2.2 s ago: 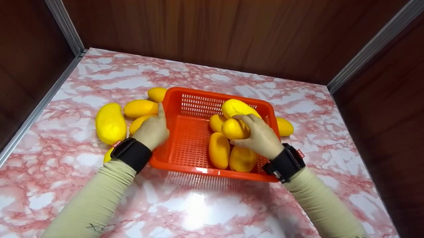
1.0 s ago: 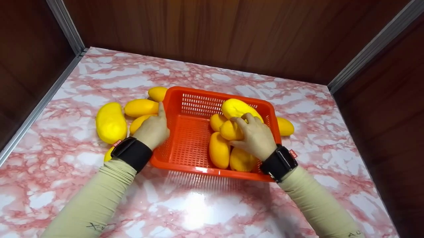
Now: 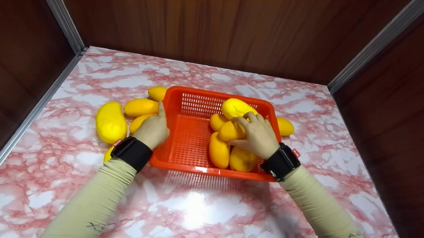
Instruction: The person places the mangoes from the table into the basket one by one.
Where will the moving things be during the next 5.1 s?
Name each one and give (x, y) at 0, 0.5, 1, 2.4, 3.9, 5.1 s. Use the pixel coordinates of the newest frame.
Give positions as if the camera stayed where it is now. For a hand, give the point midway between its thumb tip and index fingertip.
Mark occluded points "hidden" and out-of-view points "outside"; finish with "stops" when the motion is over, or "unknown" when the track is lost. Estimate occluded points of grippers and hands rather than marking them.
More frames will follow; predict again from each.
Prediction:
right hand: (233, 130) (242, 123) (257, 113) (286, 117) (281, 123) (280, 126)

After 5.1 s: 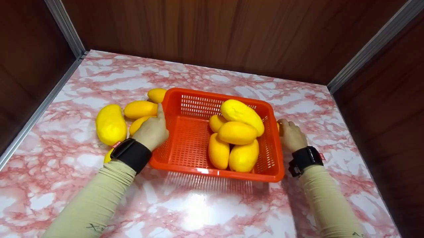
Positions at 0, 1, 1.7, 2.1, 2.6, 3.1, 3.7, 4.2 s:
small orange-yellow mango: (280, 128) (281, 124) (285, 118) (288, 114) (295, 110) (294, 110) (288, 107) (273, 109)
right hand: (279, 126) (283, 122) (289, 117) (291, 111) (298, 105) (298, 103) (290, 100) (274, 102)

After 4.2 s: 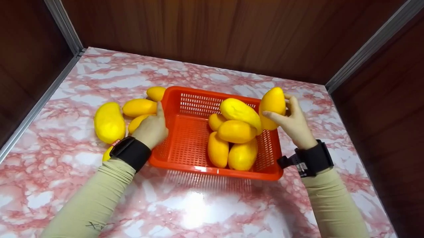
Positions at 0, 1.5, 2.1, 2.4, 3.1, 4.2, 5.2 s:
small orange-yellow mango: (272, 108) (248, 142) (246, 150) (247, 155) (249, 158) (253, 158) (253, 157)
right hand: (274, 101) (251, 142) (250, 150) (251, 154) (253, 156) (256, 142) (272, 114)

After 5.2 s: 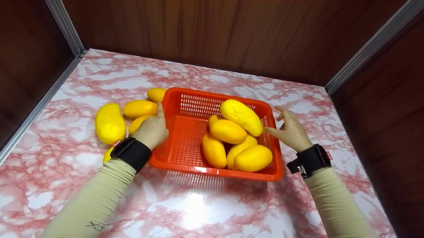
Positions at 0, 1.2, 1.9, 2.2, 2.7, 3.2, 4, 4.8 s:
large curved yellow mango: (108, 155) (108, 155) (108, 155) (108, 155) (108, 155) (132, 153) (132, 152) (132, 147)
left hand: (164, 112) (164, 112) (163, 114) (144, 110) (141, 130) (144, 143) (145, 148) (139, 140)

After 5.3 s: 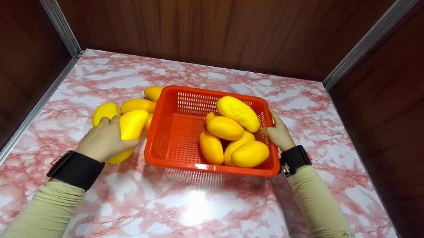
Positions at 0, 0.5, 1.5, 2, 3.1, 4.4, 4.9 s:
large curved yellow mango: (128, 134) (135, 119) (173, 116) (181, 129) (187, 144) stops
left hand: (133, 125) (141, 114) (182, 112) (190, 125) (194, 142) stops

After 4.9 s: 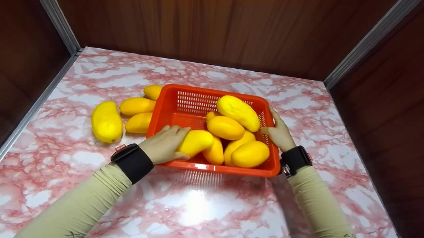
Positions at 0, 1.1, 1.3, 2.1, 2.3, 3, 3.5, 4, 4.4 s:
small orange-yellow mango: (140, 123) (140, 123) (140, 123) (144, 121) (144, 121) (145, 121) (144, 122) (142, 116) (140, 108)
left hand: (193, 140) (162, 112) (156, 111) (152, 118) (150, 120) (150, 118) (147, 122) (146, 117) (145, 106)

